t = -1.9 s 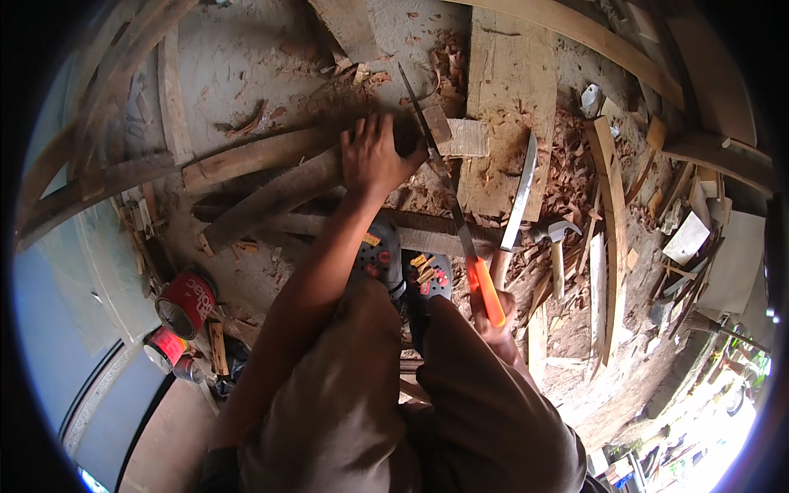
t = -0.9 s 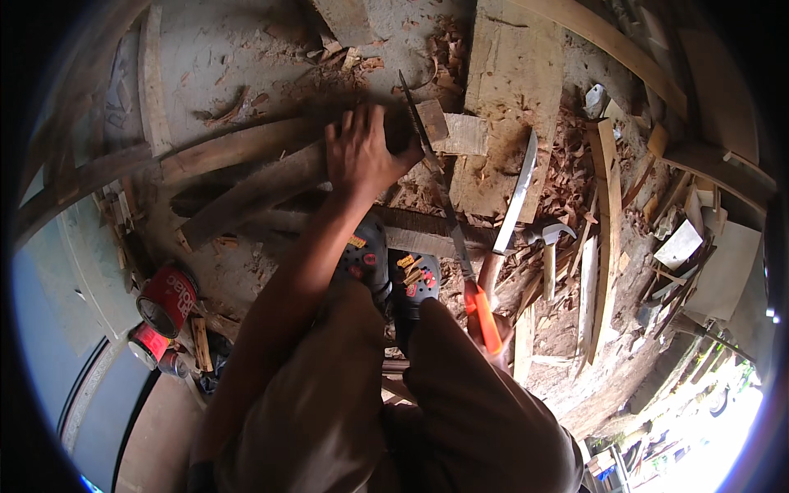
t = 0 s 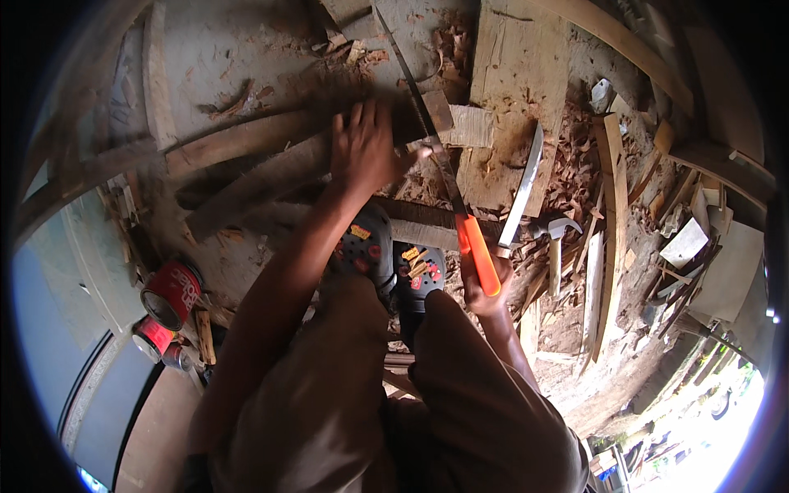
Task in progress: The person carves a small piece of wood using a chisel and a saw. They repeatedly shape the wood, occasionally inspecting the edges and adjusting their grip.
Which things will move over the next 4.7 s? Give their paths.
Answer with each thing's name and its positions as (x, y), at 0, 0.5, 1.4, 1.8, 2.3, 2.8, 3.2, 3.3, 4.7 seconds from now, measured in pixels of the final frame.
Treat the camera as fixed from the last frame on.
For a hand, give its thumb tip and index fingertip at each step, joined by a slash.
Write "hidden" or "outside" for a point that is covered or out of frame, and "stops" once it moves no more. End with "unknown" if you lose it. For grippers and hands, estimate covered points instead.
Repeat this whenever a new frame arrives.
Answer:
hand saw with orange handle: (443, 163) (434, 153) (438, 154) (527, 169) (463, 160) (457, 149) (465, 171) (467, 124) (457, 124)
dark curved wooden beam: (316, 158) (312, 160) (314, 151) (337, 146) (340, 140) (335, 149) stops
left hand: (419, 146)/(385, 105) (412, 146)/(371, 98) (416, 140)/(380, 99) (440, 155)/(415, 100) (422, 80)/(408, 89) (415, 102)/(409, 99) (421, 99)/(413, 95) (424, 98)/(416, 95) (414, 95)/(406, 92)
right hand: (467, 264)/(468, 272) (459, 262)/(463, 269) (454, 263)/(456, 264) (500, 287)/(497, 289) (454, 271)/(469, 249) (461, 248)/(467, 249) (481, 266)/(482, 265) (475, 227)/(477, 234) (473, 223)/(471, 213)

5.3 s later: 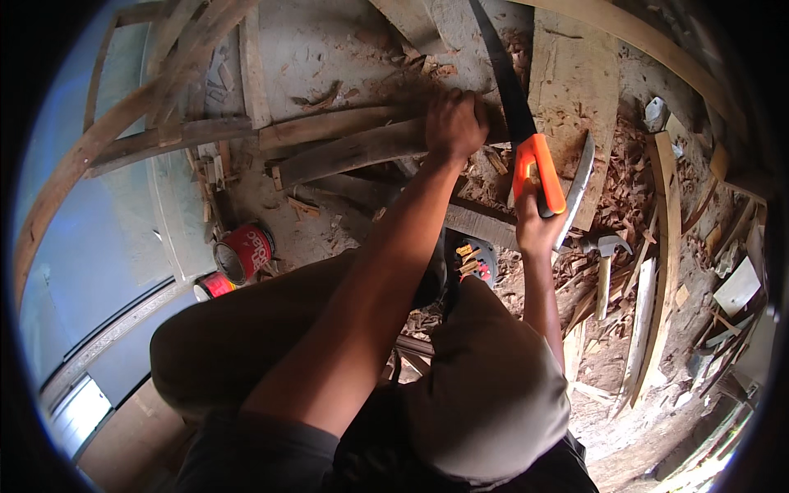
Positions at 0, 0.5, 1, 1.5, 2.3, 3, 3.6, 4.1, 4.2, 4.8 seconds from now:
hand saw with orange handle: (517, 108) (510, 109) (531, 189) (527, 184) (544, 238) (516, 137) (526, 164) (519, 174) (531, 235) (533, 198)
dark curved wooden beam: (392, 142) (404, 142) (414, 141) (407, 144) (415, 144) (403, 155) (408, 143) stops
left hand: (478, 102)/(471, 103) (476, 107)/(470, 106) (487, 106)/(477, 108) (473, 90)/(467, 97) (485, 103)/(475, 112) (481, 114)/(471, 122) (477, 108)/(467, 118) stops
right hand: (525, 183)/(521, 188) (509, 201)/(507, 200) (524, 279)/(529, 258) (528, 279)/(527, 266) (528, 315)/(533, 285) (518, 249)/(520, 230) (523, 267)/(524, 259) (519, 268)/(520, 257) (524, 286)/(526, 276) (521, 262)/(524, 262)

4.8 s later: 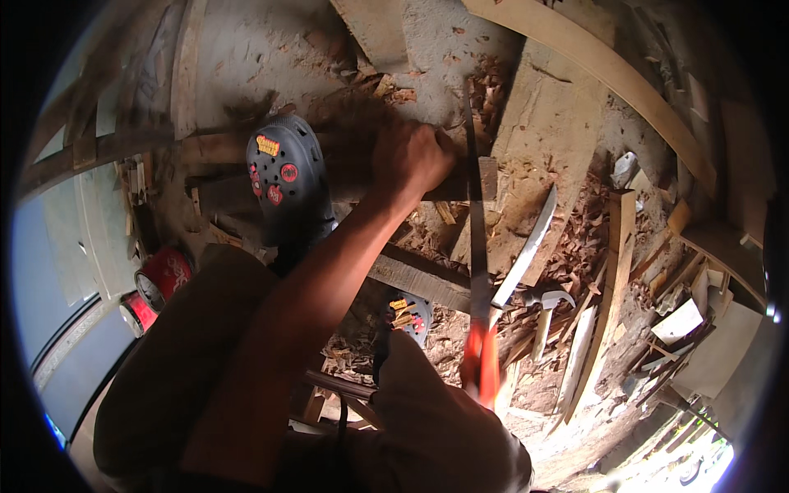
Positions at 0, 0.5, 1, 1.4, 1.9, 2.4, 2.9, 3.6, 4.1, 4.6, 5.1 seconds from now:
hand saw with orange handle: (478, 249) (473, 235) (474, 214) (477, 284) (471, 271) (471, 250) (476, 242) (465, 216) (466, 249) (466, 258) (465, 143)
right hand: (461, 316)/(464, 316) (467, 318)/(471, 298) (465, 317)/(479, 297) (466, 353)/(478, 330) (450, 363)/(454, 351) (466, 339)/(468, 330) (466, 334)/(473, 325) (458, 327)/(459, 328) (453, 356)/(467, 326) (457, 358)/(459, 345) (448, 249)/(455, 250)

